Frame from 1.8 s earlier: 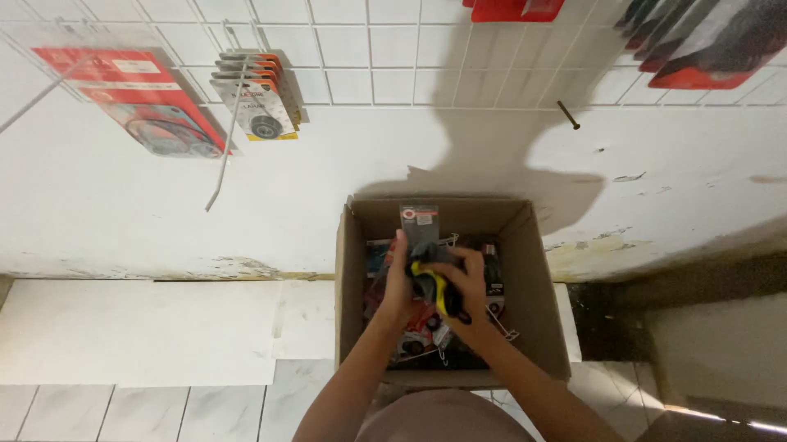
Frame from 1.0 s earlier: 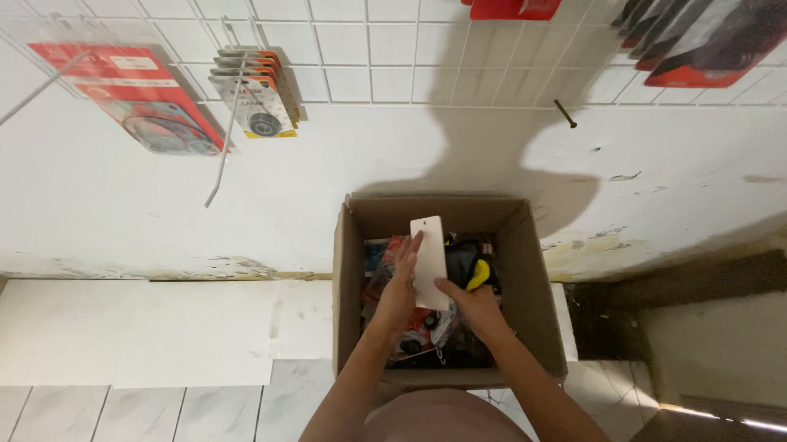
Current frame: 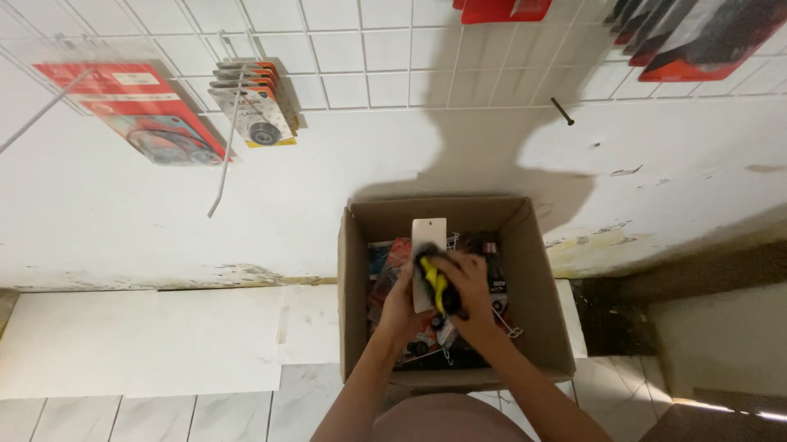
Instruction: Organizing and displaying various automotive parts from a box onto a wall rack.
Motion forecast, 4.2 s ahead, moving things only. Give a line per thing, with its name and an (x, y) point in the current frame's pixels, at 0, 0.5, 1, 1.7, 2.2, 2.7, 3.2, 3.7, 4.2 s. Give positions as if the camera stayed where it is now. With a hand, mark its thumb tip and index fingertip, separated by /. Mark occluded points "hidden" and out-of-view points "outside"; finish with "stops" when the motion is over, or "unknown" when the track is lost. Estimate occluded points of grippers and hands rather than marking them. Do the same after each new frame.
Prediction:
black carded spring pack with white back: (428, 260) (427, 261) (428, 253) (440, 267) (431, 268) (435, 235) (413, 254) (416, 268) (400, 254)
gray and yellow cleaning cloth: (437, 280) (441, 281) (421, 298) (429, 277) (461, 248) (433, 271) (426, 317) (450, 282) (466, 275)
left hand: (437, 307)/(423, 257) (408, 260)/(432, 260) (402, 258)/(423, 265) (418, 261)/(446, 271) (409, 255)/(436, 259) (415, 239)/(433, 245) (396, 241)/(403, 233) (418, 265)/(395, 254) (413, 271)/(385, 255)
right hand: (441, 293)/(429, 258) (439, 309)/(437, 263) (422, 324)/(412, 279) (432, 272)/(420, 257) (455, 259)/(457, 231) (424, 279)/(426, 256) (415, 330)/(415, 301) (423, 296)/(446, 308) (462, 265)/(476, 281)

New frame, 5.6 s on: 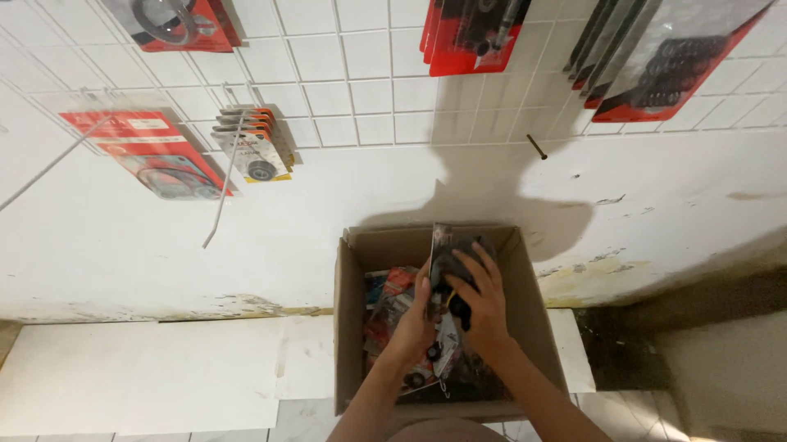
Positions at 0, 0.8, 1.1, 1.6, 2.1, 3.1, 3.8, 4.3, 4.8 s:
black carded spring pack with white back: (438, 270) (423, 267) (422, 269) (407, 267) (429, 278) (442, 289) (452, 282) (436, 291) (442, 280)
gray and yellow cleaning cloth: (462, 274) (443, 295) (442, 283) (444, 304) (464, 282) (458, 286) (461, 275) (482, 269) (477, 288)
left hand: (425, 283)/(438, 259) (416, 293)/(428, 262) (417, 288)/(428, 265) (387, 276)/(422, 264) (414, 292)/(424, 276) (425, 294)/(437, 278) (435, 292)/(427, 292) (413, 272)/(420, 283) (443, 300)/(419, 279)
right hand: (445, 299)/(444, 280) (437, 320)/(430, 307) (436, 308)/(429, 294) (439, 333)/(433, 313) (459, 297)/(451, 285) (461, 305)/(451, 277) (454, 283)/(450, 262) (479, 259)/(480, 251) (449, 283)/(464, 275)

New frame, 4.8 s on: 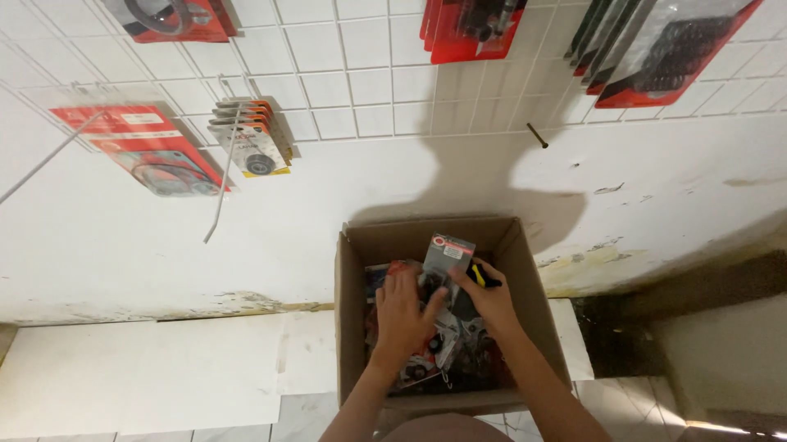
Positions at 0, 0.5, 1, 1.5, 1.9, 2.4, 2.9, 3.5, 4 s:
black carded spring pack with white back: (443, 270) (429, 288) (424, 290) (430, 284) (442, 305) (426, 272) (435, 290) (414, 280) (416, 284)
gray and yellow cleaning cloth: (477, 277) (438, 286) (462, 258) (462, 280) (456, 269) (438, 306) (428, 311) (470, 285) (458, 285)
left hand: (443, 290)/(419, 270) (416, 293)/(420, 264) (409, 277)/(416, 262) (416, 292)/(423, 277) (417, 294)/(428, 281) (403, 282)/(421, 278) (423, 291)/(430, 275) (418, 270)/(418, 255) (409, 285)/(415, 270)
right hand: (450, 273)/(464, 265) (427, 295)/(430, 273) (447, 258)/(453, 245) (443, 283)/(453, 271) (438, 270)/(446, 257) (428, 302)/(432, 289) (429, 317)/(425, 307) (465, 268)/(476, 257) (463, 283)/(469, 272)

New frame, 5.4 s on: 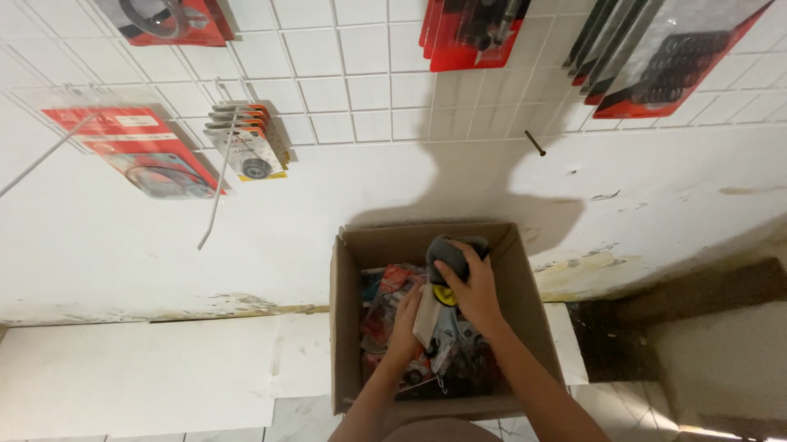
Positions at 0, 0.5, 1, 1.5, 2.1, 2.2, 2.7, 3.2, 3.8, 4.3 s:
black carded spring pack with white back: (429, 309) (426, 287) (429, 283) (429, 284) (416, 269) (412, 274) (392, 269) (425, 269) (467, 218) (620, 137)
gray and yellow cleaning cloth: (453, 264) (469, 269) (469, 275) (469, 281) (441, 302) (452, 295) (437, 313) (449, 339) stops
left hand: (419, 291)/(418, 277) (413, 281)/(422, 274) (406, 275)/(423, 267) (412, 287)/(426, 269) (412, 293)/(407, 270) (409, 288)/(409, 268) (381, 275)/(391, 254) (422, 279)/(411, 255) (437, 242)/(441, 223) (555, 168)/(561, 135)
right hand: (443, 258)/(451, 241) (455, 265)/(463, 252) (452, 275)/(464, 258) (449, 290)/(463, 264) (424, 318)/(432, 289) (428, 310)/(440, 283) (453, 312)/(442, 283) (434, 301)/(435, 275) (493, 247)/(494, 223) (623, 186)/(673, 129)

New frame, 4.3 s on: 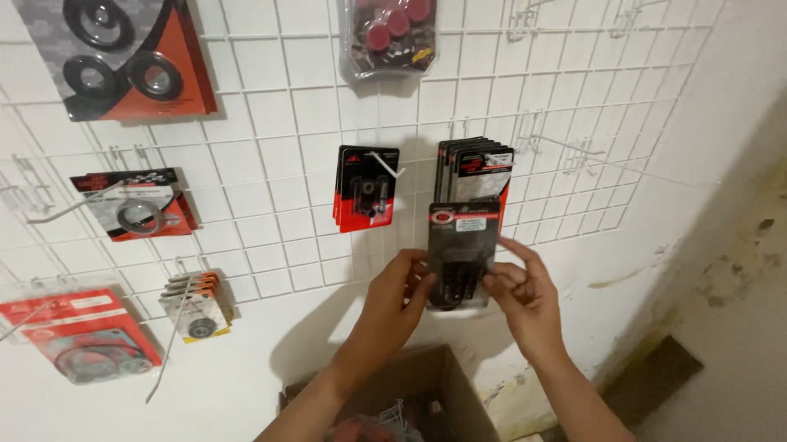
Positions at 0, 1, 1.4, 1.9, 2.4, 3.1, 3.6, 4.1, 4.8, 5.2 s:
black carded spring pack with white back: (462, 254) (506, 203) (501, 201) (489, 190) (482, 191) (463, 254) stops
gray and yellow cleaning cloth: outside outside outside outside outside outside outside (423, 434) outside outside
left hand: (431, 281)/(428, 259) (479, 222)/(474, 211) (472, 221)/(469, 206) (464, 213)/(462, 198) (461, 211)/(456, 198) (396, 405)/(389, 397) outside outside outside outside
right hand: (487, 284)/(500, 243) (527, 230)/(548, 189) (522, 228)/(539, 187) (507, 214)/(522, 176) (503, 215)/(517, 177) (439, 394)/(438, 366) outside (431, 417)/(462, 420) (444, 420)/(450, 431) (422, 433)/(446, 441)

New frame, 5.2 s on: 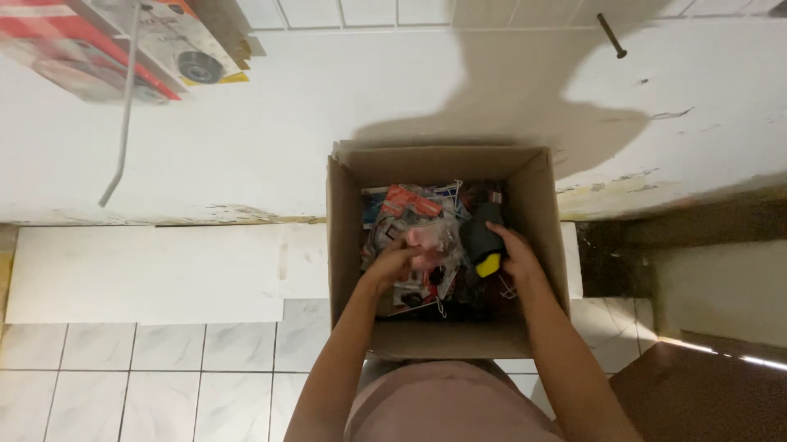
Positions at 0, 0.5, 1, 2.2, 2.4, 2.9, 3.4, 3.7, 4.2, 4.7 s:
gray and yellow cleaning cloth: (482, 242) (481, 216) (429, 243) (455, 205) (431, 220) (456, 203) (472, 191) (462, 200) (469, 188) (437, 211)
clear plastic pack with red parts: (432, 244) (413, 227) (431, 215) (423, 219) (435, 200) (428, 212) (435, 218) (425, 214) (433, 215) (438, 200)
left hand: (419, 249)/(417, 241) (403, 212)/(409, 199) (410, 208)/(433, 209) (404, 195)/(431, 180) (403, 192)/(426, 184) (407, 189)/(437, 181) (413, 192)/(439, 180) (406, 188)/(435, 176) (413, 188)/(439, 177) (409, 176)/(438, 169)
right hand: (473, 215)/(490, 223) (488, 204)/(496, 203) (424, 261)/(430, 245) (456, 219)/(441, 204) (431, 238)/(422, 221) (457, 226)/(444, 207) (464, 205)/(456, 188) (457, 222)/(447, 204) (466, 204)/(454, 183) (444, 223)/(429, 211)

